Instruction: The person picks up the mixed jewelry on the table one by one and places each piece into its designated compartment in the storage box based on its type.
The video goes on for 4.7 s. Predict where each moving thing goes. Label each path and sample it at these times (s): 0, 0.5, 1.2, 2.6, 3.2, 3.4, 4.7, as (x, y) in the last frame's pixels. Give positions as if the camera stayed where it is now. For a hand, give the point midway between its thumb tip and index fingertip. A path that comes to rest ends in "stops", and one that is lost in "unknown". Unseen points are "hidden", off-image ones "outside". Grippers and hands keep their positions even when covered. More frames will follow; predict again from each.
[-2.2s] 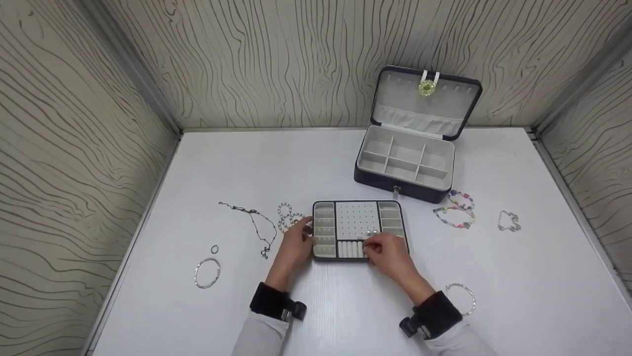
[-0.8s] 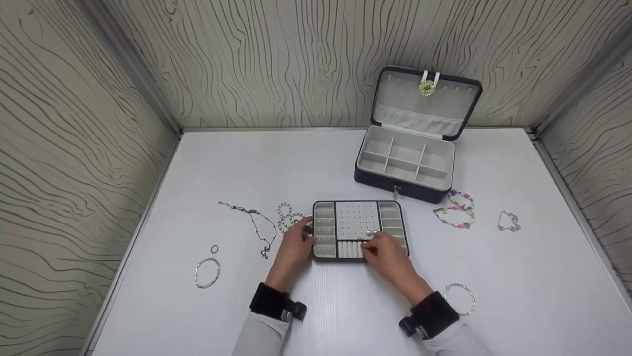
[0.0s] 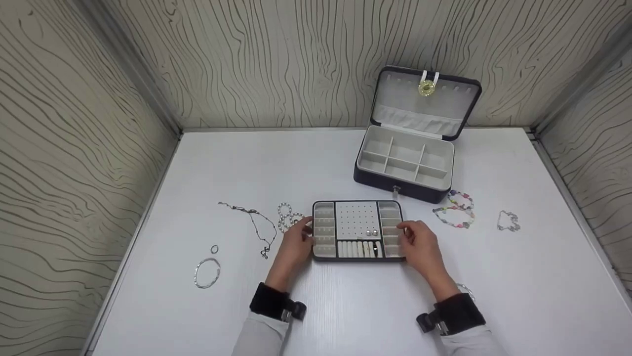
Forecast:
small silver ring: (214, 249) (214, 249) (214, 249) (214, 246) (214, 245) (218, 243) (337, 240)
left hand: (320, 236) (321, 235) (280, 242) (219, 258) (220, 257) (225, 256) (344, 250)

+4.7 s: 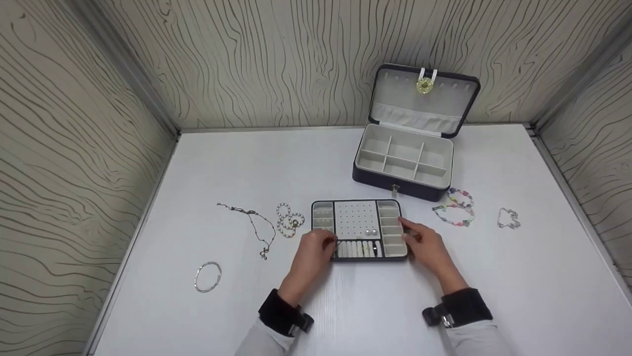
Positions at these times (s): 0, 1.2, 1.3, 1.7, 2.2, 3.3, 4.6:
jewelry organizer tray: (358, 229) (358, 229) (358, 229) (358, 229) (358, 229) (358, 230) (329, 213)
small silver ring: (336, 240) (355, 243) (356, 244) (356, 245) (357, 247) (307, 200) (307, 200)
pearl bead strand: (289, 221) (289, 221) (289, 221) (289, 221) (289, 221) (289, 221) (271, 213)
left hand: (344, 250) (364, 257) (365, 259) (367, 258) (360, 266) (321, 252) (294, 239)
right hand: (410, 234) (410, 234) (410, 234) (410, 235) (410, 235) (412, 246) (381, 232)

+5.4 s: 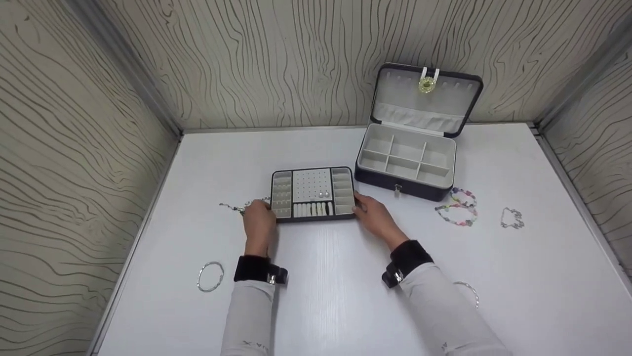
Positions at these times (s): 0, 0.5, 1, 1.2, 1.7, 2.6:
left hand: (277, 219) (276, 210) (276, 210) (276, 210) (277, 213) (329, 226)
right hand: (362, 207) (358, 196) (366, 220) (376, 221) (437, 197) (461, 185)

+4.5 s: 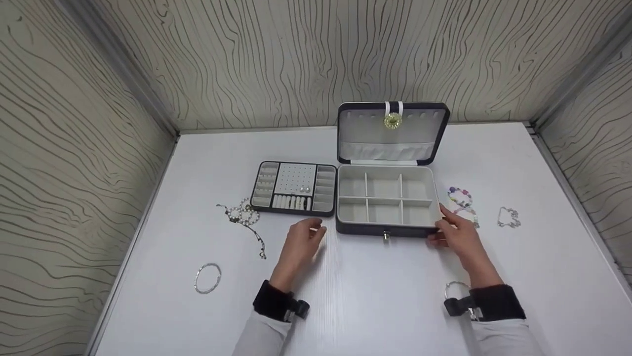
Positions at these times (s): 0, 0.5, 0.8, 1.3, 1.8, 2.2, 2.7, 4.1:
pearl bead strand: (245, 212) (245, 212) (245, 212) (247, 214) (243, 227) (238, 228) (243, 205) (331, 201)
left hand: (330, 233) (252, 226) (236, 227) (248, 229) (247, 249) (243, 224) (246, 199) (344, 191)
right hand: (447, 221) (446, 221) (446, 221) (446, 221) (447, 221) (446, 220) (445, 220) (445, 206)

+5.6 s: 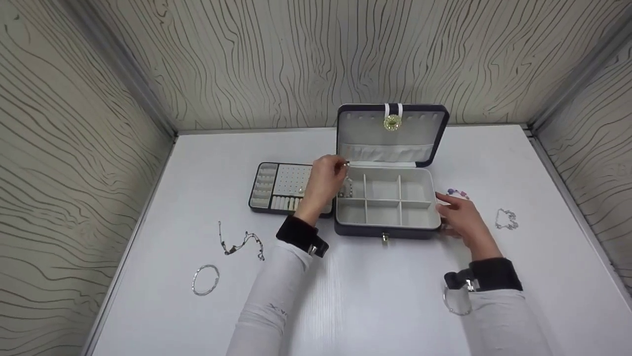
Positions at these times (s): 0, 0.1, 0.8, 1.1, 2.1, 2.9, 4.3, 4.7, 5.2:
pearl bead strand: (346, 184) (348, 186) (358, 190) (358, 190) (352, 189) stops
silver bangle: (205, 280) (205, 280) (205, 280) (205, 280) (205, 280) (205, 280) (215, 270) (217, 269) (225, 261)
left hand: (356, 174) (355, 179) (357, 198) (357, 197) (364, 211) (265, 240) (227, 278) (227, 277) (236, 268)

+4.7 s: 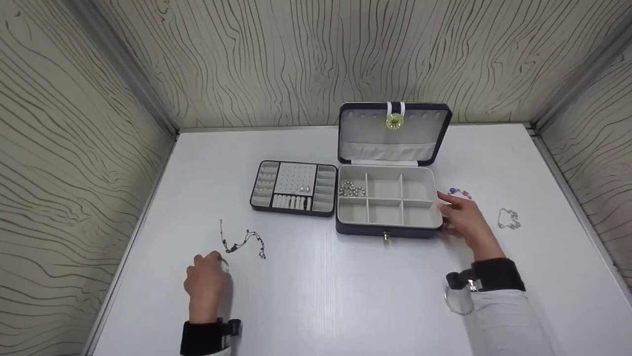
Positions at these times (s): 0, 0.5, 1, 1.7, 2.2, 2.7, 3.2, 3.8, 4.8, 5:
silver bangle: (218, 267) (226, 260) (268, 231) (333, 206) (347, 206) (356, 209) (357, 211) (357, 212) stops
left hand: (228, 275) (237, 267) (283, 236) (348, 213) (363, 211) (370, 215) (371, 219) (368, 218) (364, 215) (356, 209)

